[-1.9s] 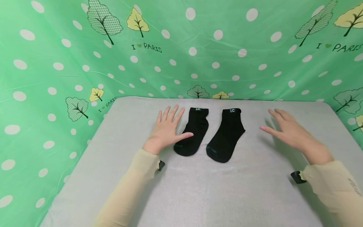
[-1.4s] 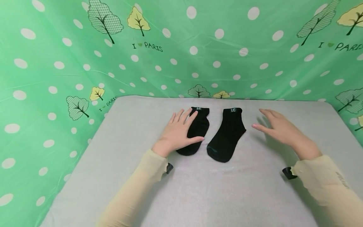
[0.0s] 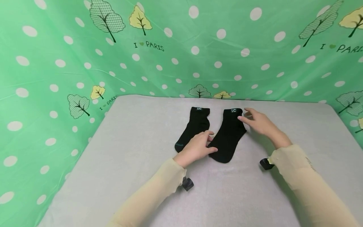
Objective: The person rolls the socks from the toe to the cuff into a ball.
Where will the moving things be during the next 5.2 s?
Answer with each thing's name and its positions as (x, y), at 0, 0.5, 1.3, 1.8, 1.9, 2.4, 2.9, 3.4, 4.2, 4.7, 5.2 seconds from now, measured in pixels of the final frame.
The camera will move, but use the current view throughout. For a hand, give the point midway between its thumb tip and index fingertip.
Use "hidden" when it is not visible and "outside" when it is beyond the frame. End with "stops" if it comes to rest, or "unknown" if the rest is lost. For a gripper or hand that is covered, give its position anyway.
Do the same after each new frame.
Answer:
black ankle sock: (229, 136) (229, 136) (229, 133) (230, 133) (229, 132) (215, 127) (198, 127) stops
left hand: (214, 143) (212, 148) (211, 149) (211, 148) (210, 148) (198, 141) (181, 141) (176, 142) (182, 152) (181, 152) (179, 148)
right hand: (241, 112) (237, 110) (238, 106) (242, 102) (240, 102) (231, 101) (212, 100) (206, 100) (206, 117) (190, 146) (187, 154)

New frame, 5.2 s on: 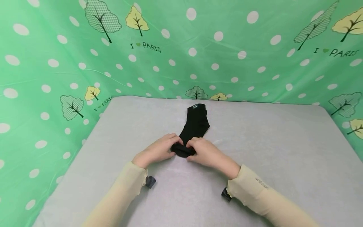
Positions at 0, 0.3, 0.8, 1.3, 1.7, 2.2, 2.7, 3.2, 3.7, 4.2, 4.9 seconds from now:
black ankle sock: (193, 131) (193, 131) (195, 131) (196, 132) (198, 131) (200, 131) (199, 131) (197, 129) (195, 131) (199, 128) (195, 127)
left hand: (176, 150) (178, 146) (184, 147) (188, 148) (186, 150) (187, 152) (185, 147) (184, 143) (182, 149) (188, 142) (189, 139)
right hand: (184, 155) (186, 151) (196, 146) (201, 147) (203, 149) (203, 151) (203, 145) (203, 142) (202, 146) (202, 145) (200, 141)

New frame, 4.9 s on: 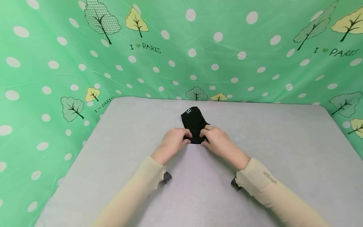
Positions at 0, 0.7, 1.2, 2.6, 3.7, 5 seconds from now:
left hand: (189, 140) (188, 135) (188, 137) (190, 132) (190, 128) (190, 128)
right hand: (200, 141) (199, 136) (199, 134) (199, 132) (198, 131) (198, 128)

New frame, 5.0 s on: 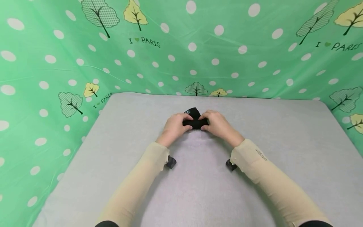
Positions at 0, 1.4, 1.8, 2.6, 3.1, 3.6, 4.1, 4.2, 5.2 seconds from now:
black ankle sock: (195, 121) (193, 125) (194, 125) (194, 123) (194, 122) (200, 129) (204, 124) (204, 124) (208, 127)
black ankle sock: (195, 122) (193, 126) (194, 126) (194, 123) (194, 122) (200, 129) (204, 124) (204, 124) (206, 127)
left hand: (190, 124) (185, 123) (186, 123) (186, 121) (187, 120) (199, 125) (200, 117) (201, 116) (203, 119)
right hand: (198, 124) (198, 126) (198, 126) (197, 121) (197, 120) (203, 122) (214, 123) (213, 124) (216, 119)

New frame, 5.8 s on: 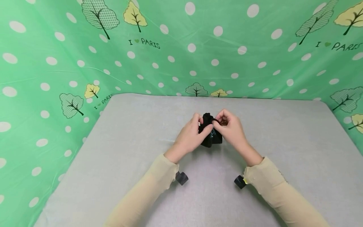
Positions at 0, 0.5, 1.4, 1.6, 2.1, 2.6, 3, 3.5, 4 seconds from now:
black ankle sock: (210, 132) (209, 132) (208, 131) (208, 132) (215, 134) (217, 133) stops
black ankle sock: (209, 132) (209, 132) (208, 131) (208, 132) (215, 134) (217, 133) stops
left hand: (205, 126) (202, 126) (203, 123) (204, 124) (212, 132) (213, 134) (211, 134) (212, 133) (217, 133)

